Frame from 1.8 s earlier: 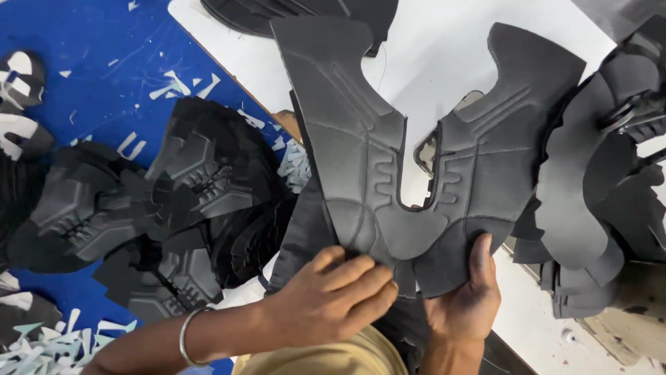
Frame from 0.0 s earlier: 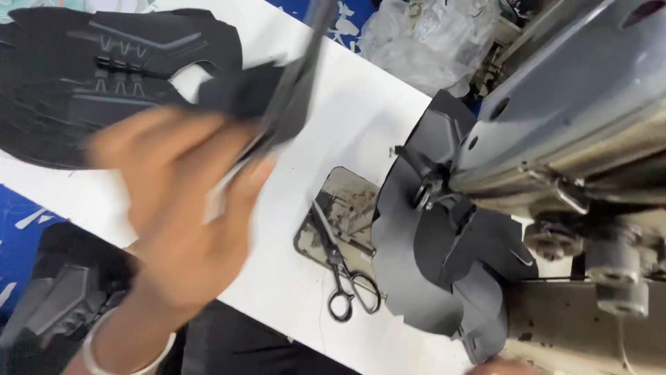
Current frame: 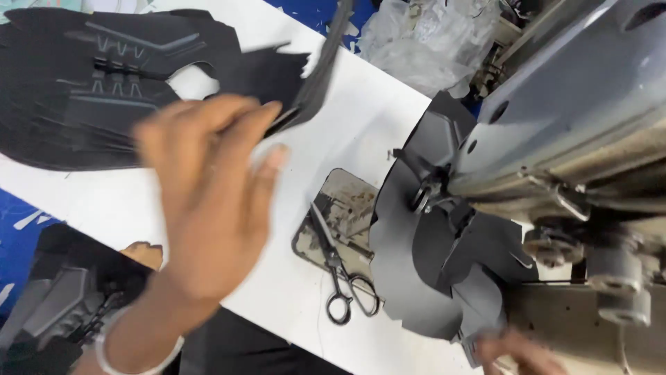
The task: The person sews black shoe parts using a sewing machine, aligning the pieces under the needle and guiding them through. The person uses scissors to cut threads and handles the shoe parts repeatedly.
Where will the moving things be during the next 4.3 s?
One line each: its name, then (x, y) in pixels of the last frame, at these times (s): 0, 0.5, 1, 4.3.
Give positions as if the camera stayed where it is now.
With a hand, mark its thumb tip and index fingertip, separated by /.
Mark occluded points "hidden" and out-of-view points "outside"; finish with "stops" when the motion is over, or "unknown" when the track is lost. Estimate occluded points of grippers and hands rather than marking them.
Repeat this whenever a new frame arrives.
black embossed U-shaped shoe panel: (286, 89) (341, 37) hidden hidden
black shoe upper with curved overlay: (442, 231) (415, 234) (410, 231) (417, 227)
left hand: (286, 180)/(256, 130) (375, 241)/(387, 226) (372, 237)/(384, 219) (384, 243)/(379, 212)
right hand: (480, 344)/(505, 318) (431, 273)/(420, 236) (451, 291)/(417, 235) unknown

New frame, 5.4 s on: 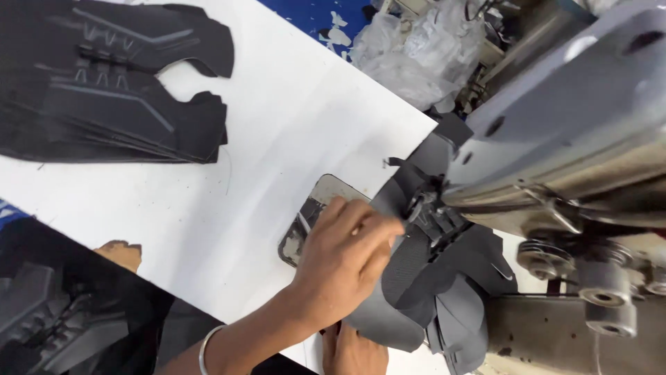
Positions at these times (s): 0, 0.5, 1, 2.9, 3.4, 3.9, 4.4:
black shoe upper with curved overlay: (421, 250) (414, 251) (420, 235) (408, 244) (399, 238) (397, 238) (392, 237)
black-handled scissors: (307, 226) (382, 279) (441, 321) (381, 351) stops
left hand: (390, 241)/(395, 232) (398, 232)/(389, 228) (397, 229)/(390, 226) (381, 237)/(373, 236) (379, 231)/(373, 200) stops

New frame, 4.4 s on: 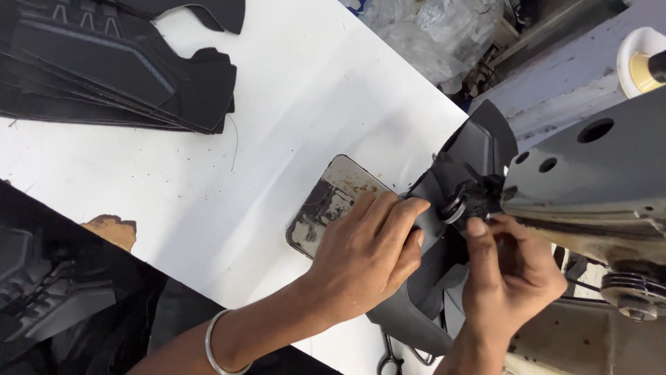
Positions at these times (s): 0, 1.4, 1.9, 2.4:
right hand: (478, 223)/(493, 220) (461, 220)/(475, 223) (463, 221)/(472, 222) (467, 226)/(477, 219)

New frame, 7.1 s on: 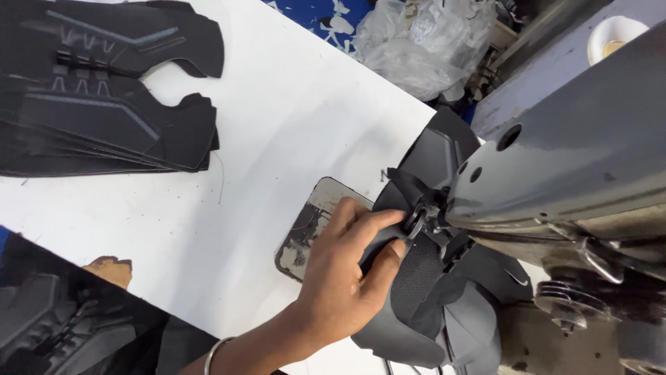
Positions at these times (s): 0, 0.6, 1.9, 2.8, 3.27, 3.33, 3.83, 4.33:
black shoe upper with curved overlay: (427, 260) (428, 267) (415, 272) (420, 278) (426, 276) (426, 276) (427, 267) (427, 267)
left hand: (400, 247)/(398, 214) (393, 256)/(403, 227) (380, 276)/(381, 229) (385, 287)/(390, 255) (395, 271)/(397, 241) (396, 281)/(395, 242) (373, 306)/(390, 280) (380, 299)/(387, 280)

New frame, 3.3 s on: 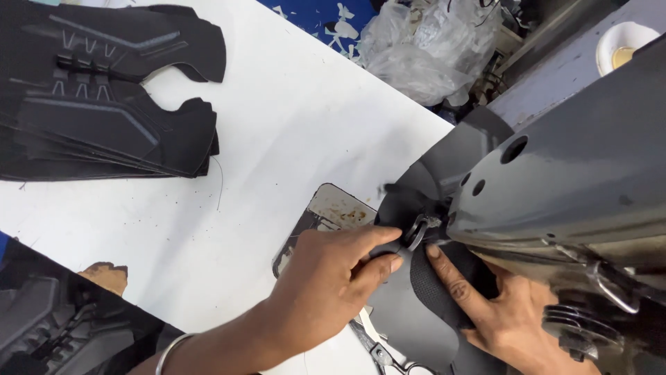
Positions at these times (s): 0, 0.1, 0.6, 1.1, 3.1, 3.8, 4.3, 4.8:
black shoe upper with curved overlay: (429, 273) (429, 272) (429, 263) (429, 263) (428, 277) stops
left hand: (396, 265)/(398, 236) (396, 276)/(397, 237) (372, 300)/(389, 274) (379, 293)/(387, 274) (375, 288)/(384, 278) (381, 294)/(392, 283) (381, 285)/(387, 277) (388, 276)/(393, 261)
right hand: (467, 318)/(432, 254) (469, 313)/(432, 256) (483, 303)/(448, 247) (468, 312)/(444, 256) unknown

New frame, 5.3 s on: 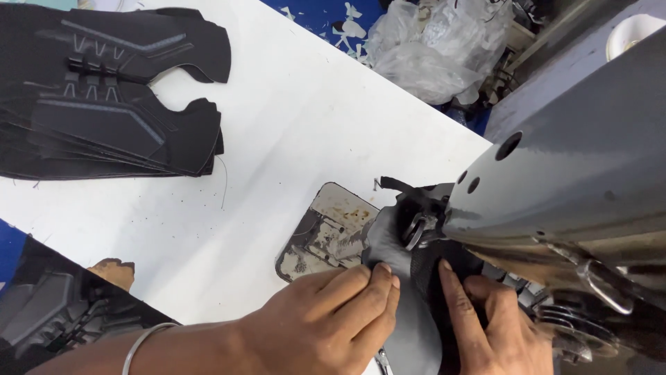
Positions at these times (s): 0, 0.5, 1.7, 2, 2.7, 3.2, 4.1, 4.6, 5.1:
black shoe upper with curved overlay: (429, 276) (429, 275) (430, 282) (431, 284) (444, 296) (444, 299) (437, 303) (436, 298) (439, 296)
left hand: (372, 302)/(389, 284) (372, 294)/(387, 276) (370, 292)/(380, 278) (372, 292)/(384, 277) (368, 283)/(385, 266) (379, 280)/(379, 279) (368, 273)/(371, 268) (373, 272)/(376, 219) (381, 277)/(389, 254)
right hand: (465, 315)/(449, 263) (462, 318)/(446, 265) (395, 351)/(448, 270) (383, 349)/(447, 270) (402, 336)/(445, 272) (408, 322)/(447, 273) (406, 310)/(443, 268) (419, 333)/(448, 302) (410, 333)/(437, 302)

